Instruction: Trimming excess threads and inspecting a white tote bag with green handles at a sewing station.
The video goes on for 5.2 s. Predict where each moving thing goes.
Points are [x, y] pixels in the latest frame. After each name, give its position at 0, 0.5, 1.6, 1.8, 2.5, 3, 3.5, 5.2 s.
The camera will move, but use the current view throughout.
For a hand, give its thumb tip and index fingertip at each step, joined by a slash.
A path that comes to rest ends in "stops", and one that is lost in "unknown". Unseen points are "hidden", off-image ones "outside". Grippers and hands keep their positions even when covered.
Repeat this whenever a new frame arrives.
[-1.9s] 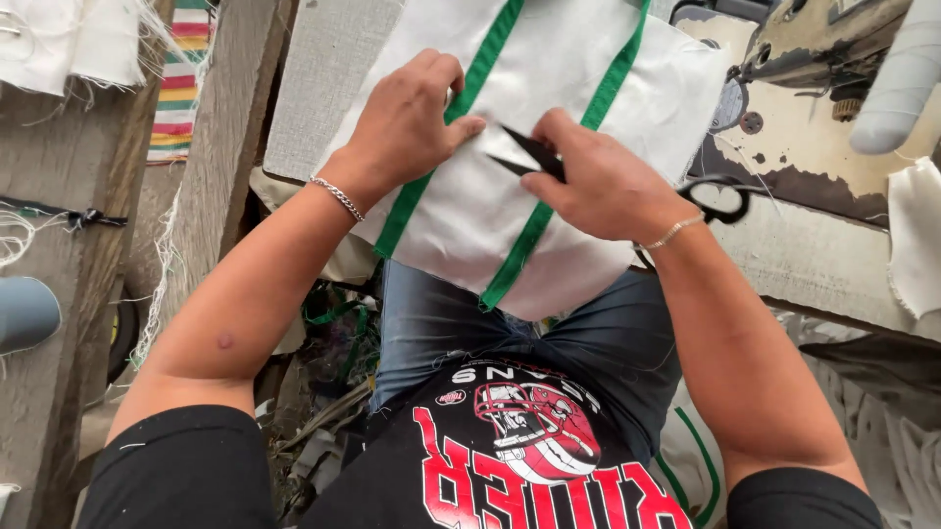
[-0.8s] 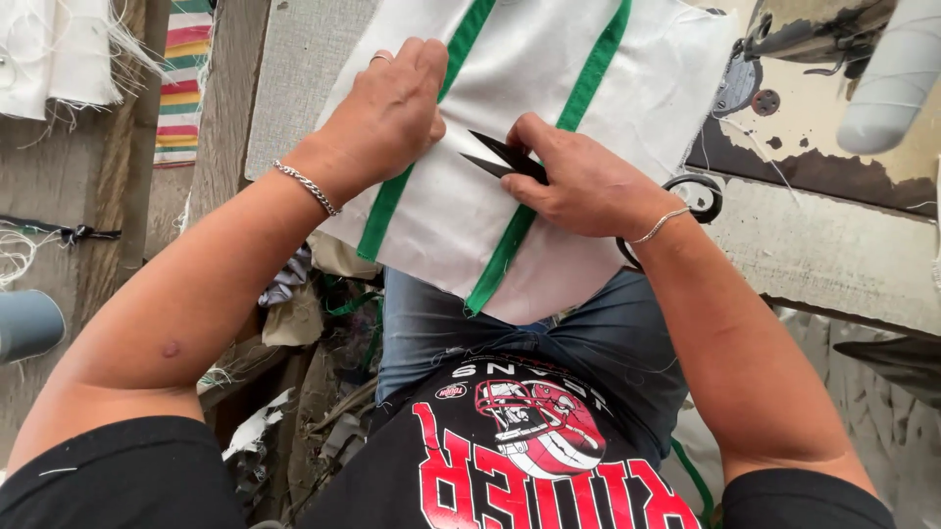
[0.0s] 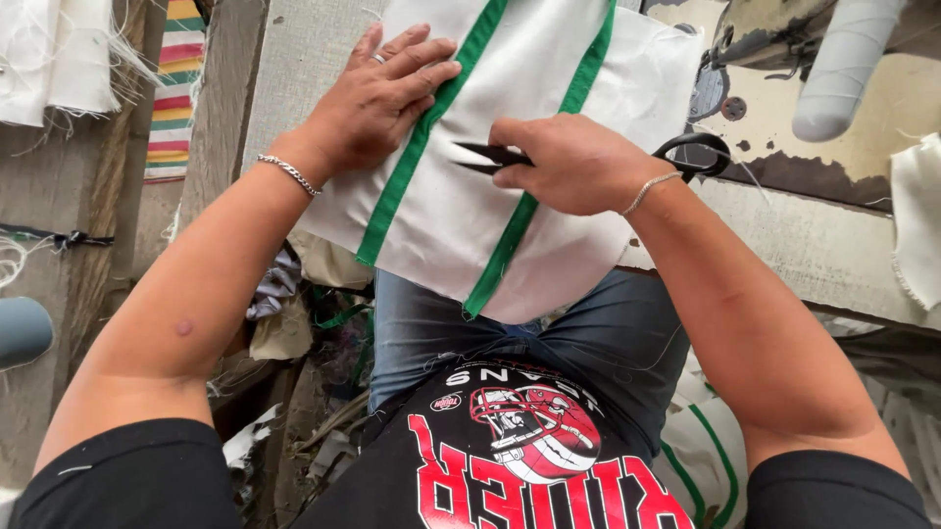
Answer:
white tote bag with green handles: [504, 135] [481, 136] [482, 132] [482, 132] [482, 132] [482, 132] [482, 132] [506, 94]
black-handled scissors: [585, 165] [566, 135] [566, 119] [560, 125] [565, 123] [555, 145] [562, 138] [561, 124]
left hand: [428, 96]/[458, 68] [424, 102]/[459, 67] [460, 85]/[488, 36] [464, 88]/[487, 26] [464, 90]/[485, 29] [467, 90]/[482, 30] [469, 86]/[479, 23] [533, 55]/[506, 15]
right hand: [500, 176]/[502, 161] [483, 128]/[514, 151] [469, 120]/[506, 140] [459, 128]/[503, 148] [465, 124]/[502, 145] [458, 141]/[501, 163] [466, 131]/[503, 152] [476, 128]/[506, 130]

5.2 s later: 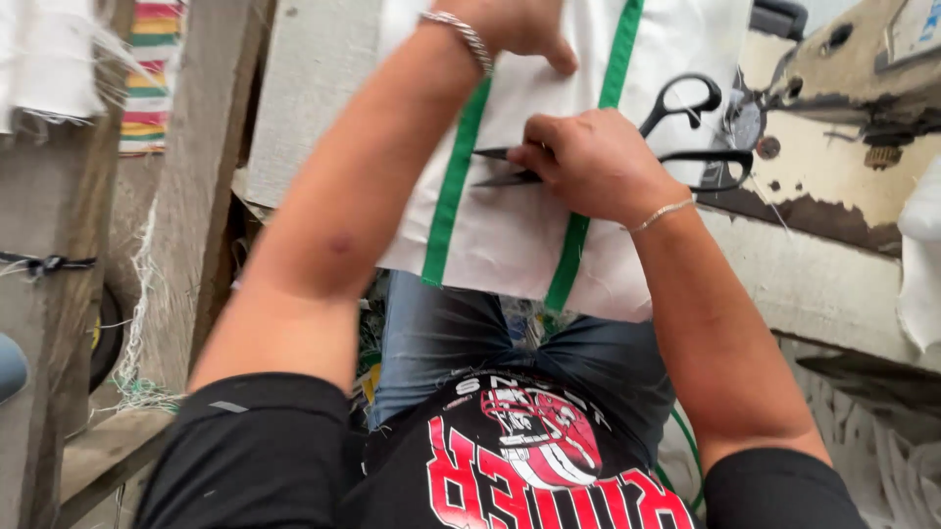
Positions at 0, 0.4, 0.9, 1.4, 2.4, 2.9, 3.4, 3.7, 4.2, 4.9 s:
white tote bag with green handles: [544, 110] [563, 104] stops
black-handled scissors: [610, 154] [636, 162] [621, 156] [621, 165] [614, 156] [615, 164] [613, 171] [608, 179] [609, 182] [601, 199]
left hand: [575, 71]/[547, 24] [595, 65]/outside [586, 57]/outside [599, 51]/outside [602, 47]/outside unknown
right hand: [518, 150]/[549, 154] [551, 145]/[575, 160] [531, 145]/[567, 161] [532, 130]/[570, 137] [523, 135]/[560, 147] [525, 144]/[570, 152] [522, 149]/[563, 159] [529, 161]/[556, 165] [525, 170]/[559, 178] [513, 179]/[552, 184]

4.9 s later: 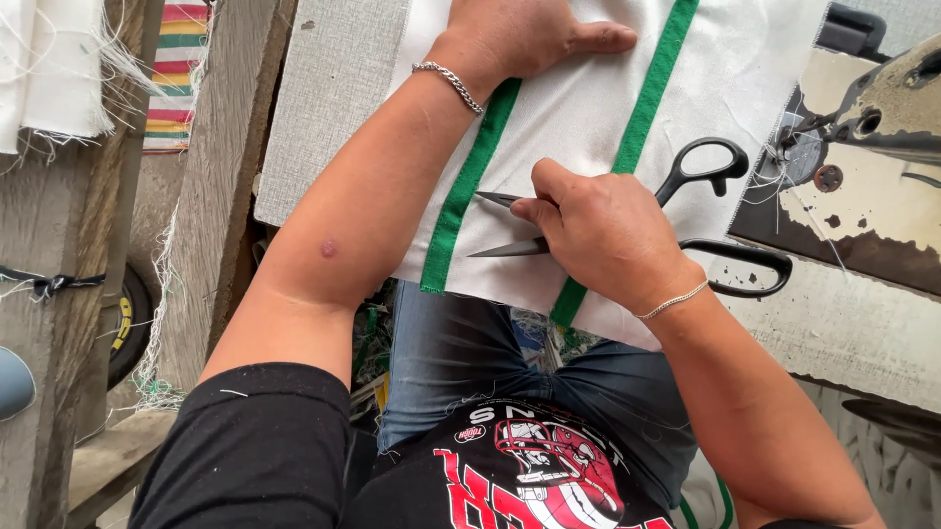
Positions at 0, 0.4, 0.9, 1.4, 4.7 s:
black-handled scissors: [617, 226] [614, 230] [605, 231] [602, 229] [599, 268]
left hand: [637, 43]/[534, 40] [637, 42]/[534, 43] [636, 43]/[538, 35] [628, 50]/[580, 14] [622, 110]/[547, 82]
right hand: [522, 200]/[564, 208] [516, 209]/[558, 213] [513, 220]/[551, 221] [516, 216]/[543, 212] [496, 262]/[525, 264]

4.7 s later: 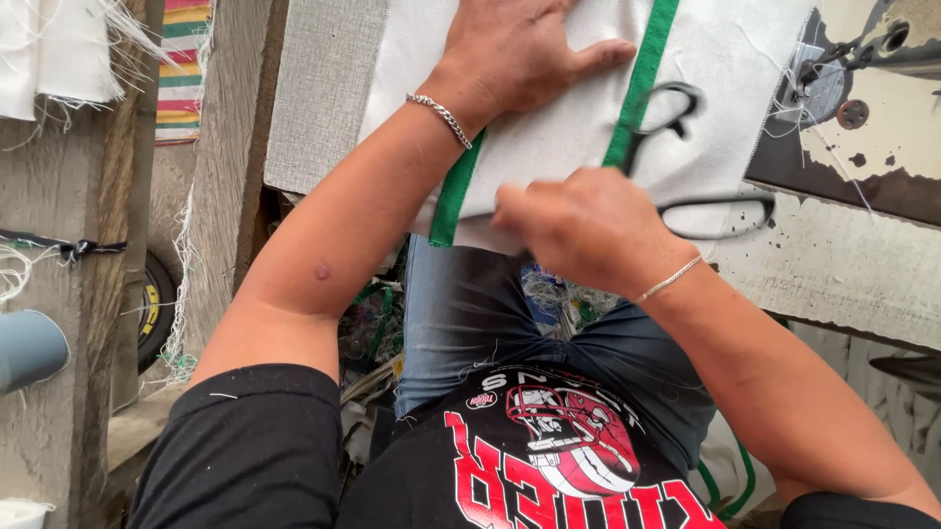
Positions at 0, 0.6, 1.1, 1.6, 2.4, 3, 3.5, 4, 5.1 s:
black-handled scissors: [610, 213] [570, 293] [806, 330] outside hidden hidden hidden hidden hidden
small white fabric pocket piece: outside outside outside outside outside [603, 235] [532, 203] [524, 182] [486, 198]
right hand: [505, 212]/[535, 212] [491, 323]/[492, 309] [721, 285]/[740, 305] outside outside [641, 252]/[666, 232] [620, 189]/[605, 176] [533, 169]/[519, 149] [468, 176]/[459, 115]

